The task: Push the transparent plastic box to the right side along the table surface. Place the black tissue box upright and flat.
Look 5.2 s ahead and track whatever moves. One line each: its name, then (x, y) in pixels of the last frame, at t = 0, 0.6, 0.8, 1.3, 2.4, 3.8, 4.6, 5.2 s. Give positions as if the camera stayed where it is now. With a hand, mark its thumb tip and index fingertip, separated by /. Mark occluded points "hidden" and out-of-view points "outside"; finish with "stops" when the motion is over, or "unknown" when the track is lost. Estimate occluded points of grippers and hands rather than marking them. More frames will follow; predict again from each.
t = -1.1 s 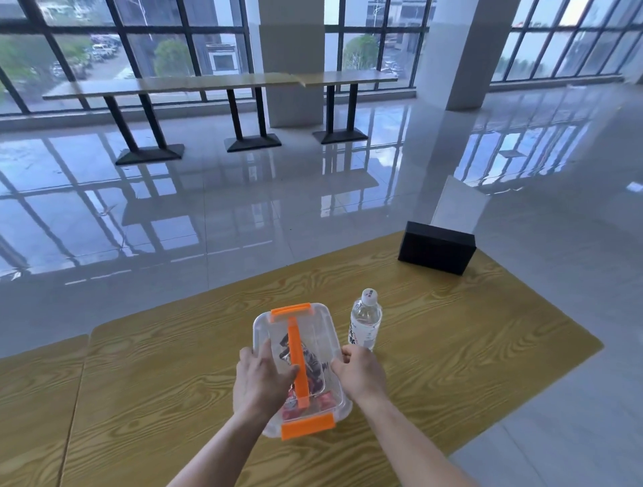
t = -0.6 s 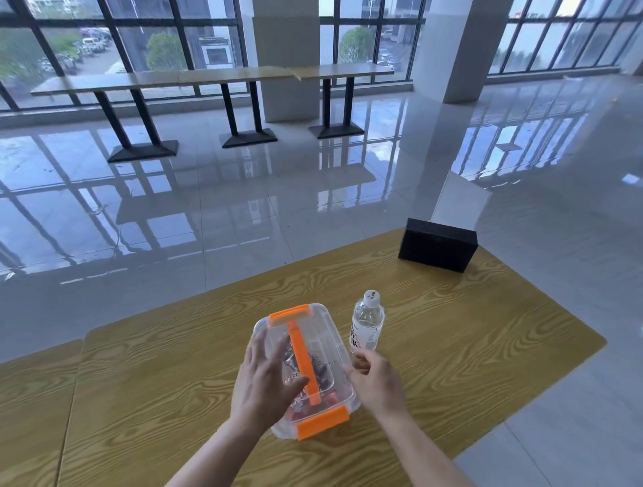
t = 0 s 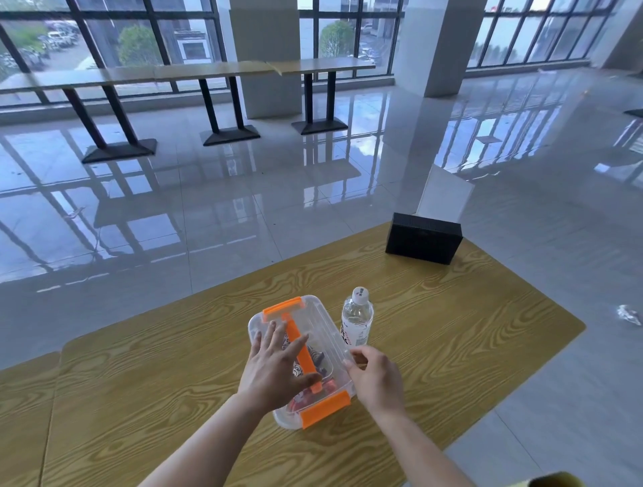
transparent plastic box with orange handle and latches: (301, 359) (304, 359) (304, 359) (303, 359) (291, 327) stops
left hand: (321, 376)/(306, 326) (326, 371)/(309, 326) (326, 372)/(309, 326) (324, 370)/(306, 324) (376, 388)/(364, 328) (474, 257)/(458, 226) (420, 219)/(396, 209) (405, 226)/(399, 232)
right hand: (344, 359)/(348, 348) (349, 356)/(354, 348) (349, 357)/(352, 350) (351, 359)/(357, 346) (405, 364)/(419, 328) (498, 244)/(501, 231) (464, 223)/(463, 221) (461, 236)/(460, 230)

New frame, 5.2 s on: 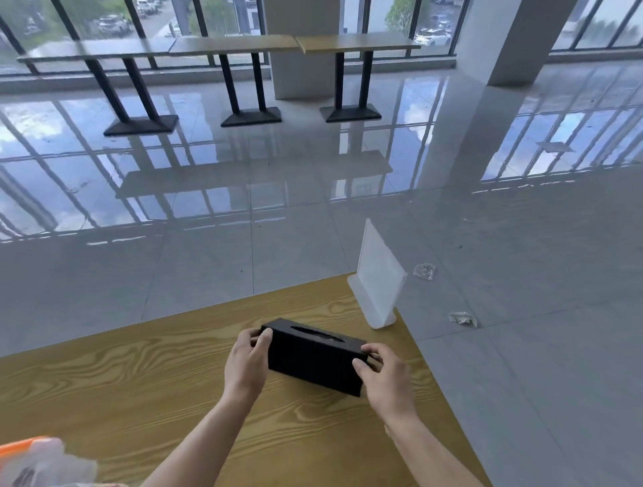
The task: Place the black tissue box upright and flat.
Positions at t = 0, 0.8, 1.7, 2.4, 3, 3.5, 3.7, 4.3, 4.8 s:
black tissue box: (314, 355) (310, 381) (314, 371) (313, 364) (315, 332) (313, 321) stops
left hand: (267, 330)/(267, 331) (262, 401)/(255, 391) (290, 412)/(258, 370) (286, 415)/(285, 379) (294, 380)/(291, 348) (295, 362)/(292, 333) (296, 360)/(293, 331) (296, 348)/(291, 329) (295, 347)/(291, 329)
right hand: (356, 360)/(360, 349) (360, 378)/(371, 357) (354, 395)/(364, 353) (357, 389)/(345, 367) (361, 355)/(346, 334) (359, 339)/(345, 320) (358, 336)/(344, 317) (375, 346)/(365, 327) (376, 334)/(362, 320)

